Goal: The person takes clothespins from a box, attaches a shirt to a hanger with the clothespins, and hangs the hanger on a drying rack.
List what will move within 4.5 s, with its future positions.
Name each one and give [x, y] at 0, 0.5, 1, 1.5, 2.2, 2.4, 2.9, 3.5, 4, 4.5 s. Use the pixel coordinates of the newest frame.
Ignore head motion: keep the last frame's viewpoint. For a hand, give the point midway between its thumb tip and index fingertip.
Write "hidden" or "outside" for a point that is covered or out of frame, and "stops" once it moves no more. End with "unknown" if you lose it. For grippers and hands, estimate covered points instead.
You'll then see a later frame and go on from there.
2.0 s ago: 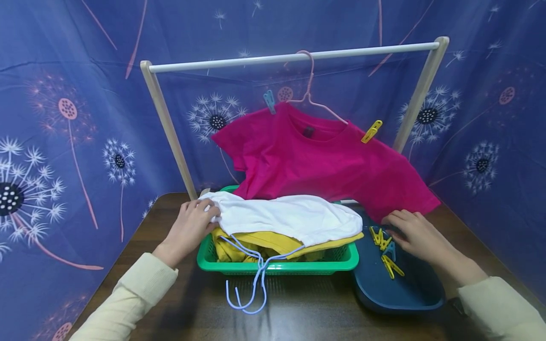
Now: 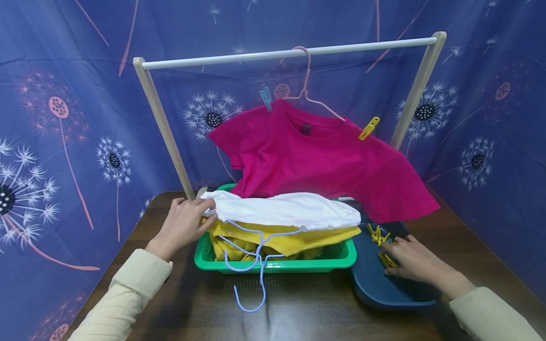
yellow clothespin: [387, 261] [385, 265] [383, 264] [380, 256] [380, 241] [380, 235] [372, 220] [360, 203] [343, 197] [333, 198]
left hand: [218, 215] [218, 213] [218, 209] [218, 206] stops
right hand: [389, 268] [392, 270] [396, 271] [389, 260] [390, 243] [383, 240] [382, 221] [372, 204] [356, 197] [344, 197]

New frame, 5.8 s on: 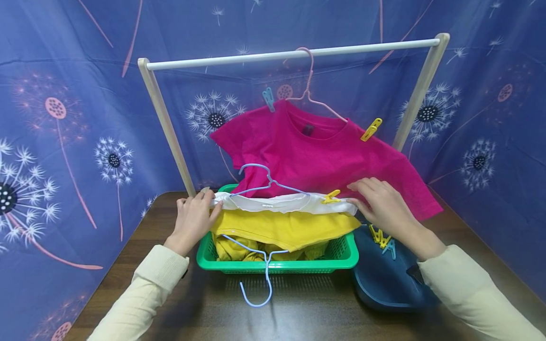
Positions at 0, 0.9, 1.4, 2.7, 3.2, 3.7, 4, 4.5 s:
light blue clothespin: [390, 247] [390, 247] [390, 247] hidden hidden hidden hidden [374, 239]
right hand: [356, 198] [383, 230] [390, 247] [388, 251] [389, 255] [389, 258] [385, 256] [372, 244]

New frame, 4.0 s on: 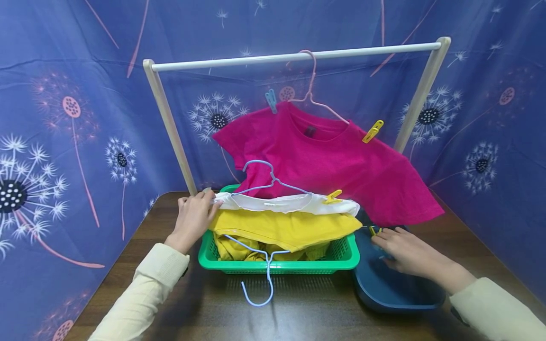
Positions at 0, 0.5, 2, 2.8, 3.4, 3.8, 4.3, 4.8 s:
white T-shirt on a blue hanger: [284, 205] [284, 204] [278, 203] [245, 200] [309, 199] [310, 197] [311, 197] [305, 199]
light blue clothespin: hidden [375, 239] [302, 214] [260, 203] [232, 191] [226, 187] [223, 186] hidden
right hand: [385, 257] [373, 244] [301, 218] [258, 206] [234, 192] [228, 187] [226, 187] [221, 190]

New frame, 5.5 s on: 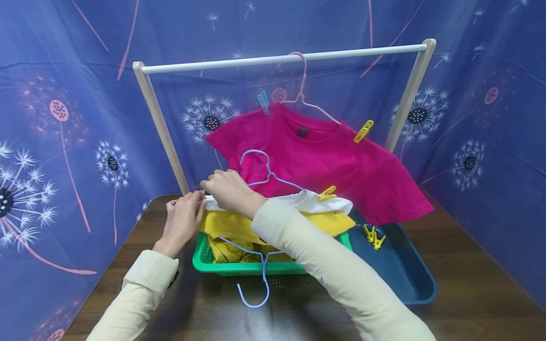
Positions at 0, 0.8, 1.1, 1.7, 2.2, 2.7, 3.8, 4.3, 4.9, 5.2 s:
white T-shirt on a blue hanger: [297, 200] [290, 200] [290, 201] [243, 201] [274, 204] [276, 204] [275, 203] [275, 203] [273, 195] [273, 189]
yellow clothespin: [327, 194] [327, 194] [327, 194] [327, 194] [327, 194] [327, 194] [329, 195] [330, 195] [330, 183] [331, 169]
light blue clothespin: hidden hidden [218, 196] [218, 196] [218, 196] [218, 196] [220, 195] [220, 195] [217, 184] [215, 172]
left hand: [207, 203] [208, 203] [208, 203] [208, 203] [208, 203] [208, 203] [208, 203] [208, 203] [207, 194] [204, 184]
right hand: [214, 194] [216, 194] [224, 196] [260, 206] [295, 201] [324, 189] [345, 202] [344, 204] [347, 189] [348, 175]

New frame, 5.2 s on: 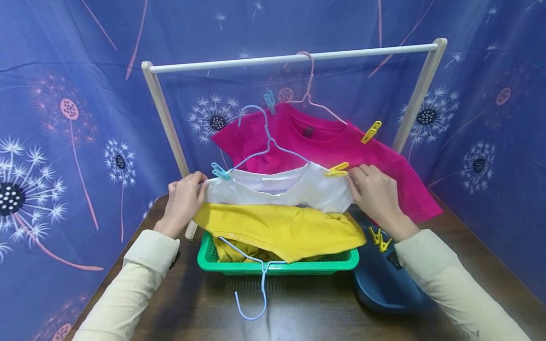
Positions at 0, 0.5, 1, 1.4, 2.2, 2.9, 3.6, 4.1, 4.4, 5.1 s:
white T-shirt on a blue hanger: [278, 189] [275, 182] [275, 172] [277, 166] [280, 165] [283, 172] stops
yellow clothespin: [337, 170] [335, 153] [337, 133] [340, 122] [343, 120] [340, 132] stops
light blue clothespin: [220, 171] [216, 151] [216, 134] [215, 121] [221, 115] [228, 126] stops
left hand: [210, 183] [205, 162] [203, 145] [203, 132] [208, 124] [219, 140] [222, 166] [218, 192] [220, 207] [219, 224]
right hand: [355, 176] [354, 159] [358, 140] [362, 129] [364, 128] [361, 139] [380, 155] [385, 185] [381, 207] [387, 234]

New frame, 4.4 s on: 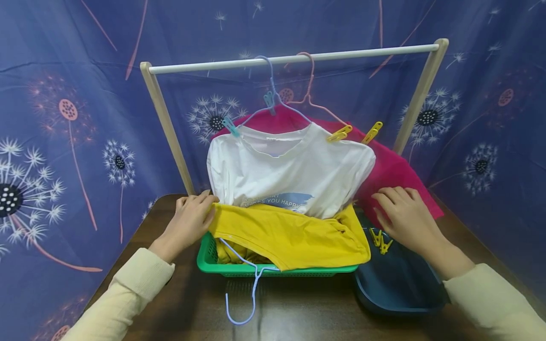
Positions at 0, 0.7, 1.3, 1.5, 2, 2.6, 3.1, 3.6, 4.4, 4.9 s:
left hand: [220, 208] [218, 225] [216, 225] [215, 226] [212, 225] [211, 221] [214, 218] stops
right hand: [382, 208] [388, 235] [391, 244] [391, 244] [397, 244] [397, 244] [396, 244] [395, 247] [395, 252] [394, 253]

